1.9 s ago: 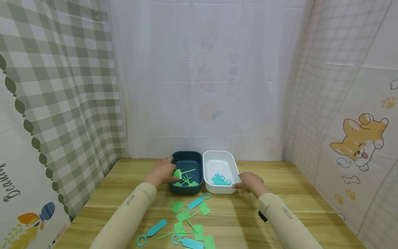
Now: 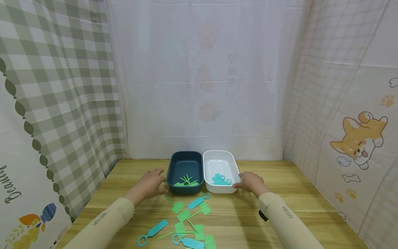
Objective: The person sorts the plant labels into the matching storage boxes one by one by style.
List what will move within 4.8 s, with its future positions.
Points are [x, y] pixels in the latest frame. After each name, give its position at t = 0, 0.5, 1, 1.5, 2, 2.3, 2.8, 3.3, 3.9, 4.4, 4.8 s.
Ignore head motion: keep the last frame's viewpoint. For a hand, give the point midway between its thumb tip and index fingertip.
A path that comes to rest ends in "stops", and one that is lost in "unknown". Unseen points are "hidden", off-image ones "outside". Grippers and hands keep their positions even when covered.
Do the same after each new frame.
blue plant tag with ring: [155, 230] [155, 230] [156, 229] [156, 218] [154, 216] [155, 214] [154, 199] [159, 185] [174, 178] [187, 173] [200, 172]
left hand: [169, 189] [162, 216] [159, 229] [158, 222] [152, 221] [152, 219] [151, 204] [157, 190] [171, 183] [185, 178] [198, 176]

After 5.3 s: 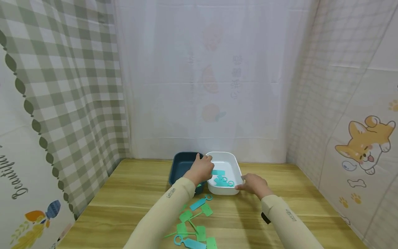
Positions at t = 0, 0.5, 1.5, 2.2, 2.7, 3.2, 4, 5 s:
blue plant tag with ring: [216, 172] [225, 177] [221, 184] [221, 184] hidden hidden hidden hidden
left hand: [215, 174] [223, 179] [211, 178] [194, 175] [176, 174] [161, 183] [167, 201] [168, 207]

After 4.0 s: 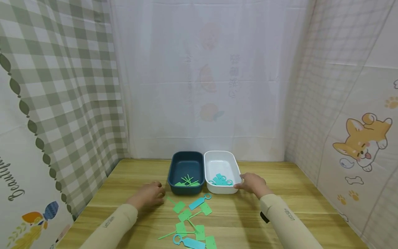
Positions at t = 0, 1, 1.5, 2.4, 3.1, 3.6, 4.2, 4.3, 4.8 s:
green T-shaped plant label: [178, 207] [181, 206] [177, 207] [168, 206] stops
left hand: [166, 200] [167, 206] [161, 206] [171, 208] stops

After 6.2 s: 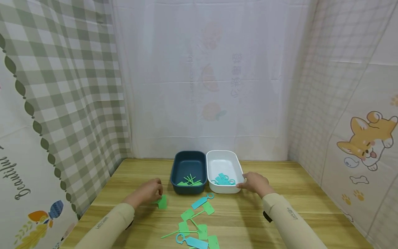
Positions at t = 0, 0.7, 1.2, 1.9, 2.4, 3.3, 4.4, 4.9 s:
green T-shaped plant label: [162, 203] [161, 192] [163, 182] [172, 171] [183, 170] [190, 181] hidden hidden
left hand: [163, 199] [162, 191] [164, 182] [173, 171] [185, 171] [193, 182] [187, 182] [188, 188]

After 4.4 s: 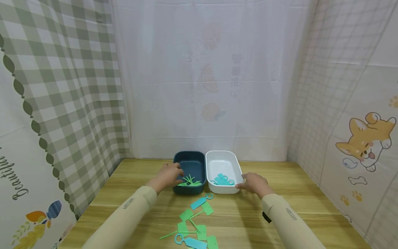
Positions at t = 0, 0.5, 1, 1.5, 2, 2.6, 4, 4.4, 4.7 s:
left hand: [186, 182] [187, 189] [186, 196] [185, 204] [187, 210] [190, 218] [186, 218] stops

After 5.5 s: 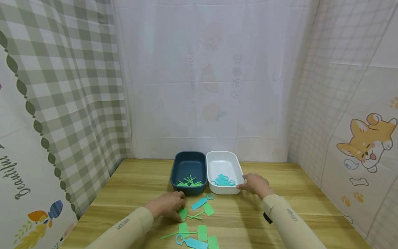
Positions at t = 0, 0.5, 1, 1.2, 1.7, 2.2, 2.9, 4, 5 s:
green T-shaped plant label: [183, 214] [182, 211] [184, 209] [185, 207] [186, 197] [184, 185] [183, 174] [186, 174] hidden
left hand: [184, 218] [184, 216] [186, 213] [186, 211] [188, 200] [187, 189] [186, 178] [188, 176] [191, 181]

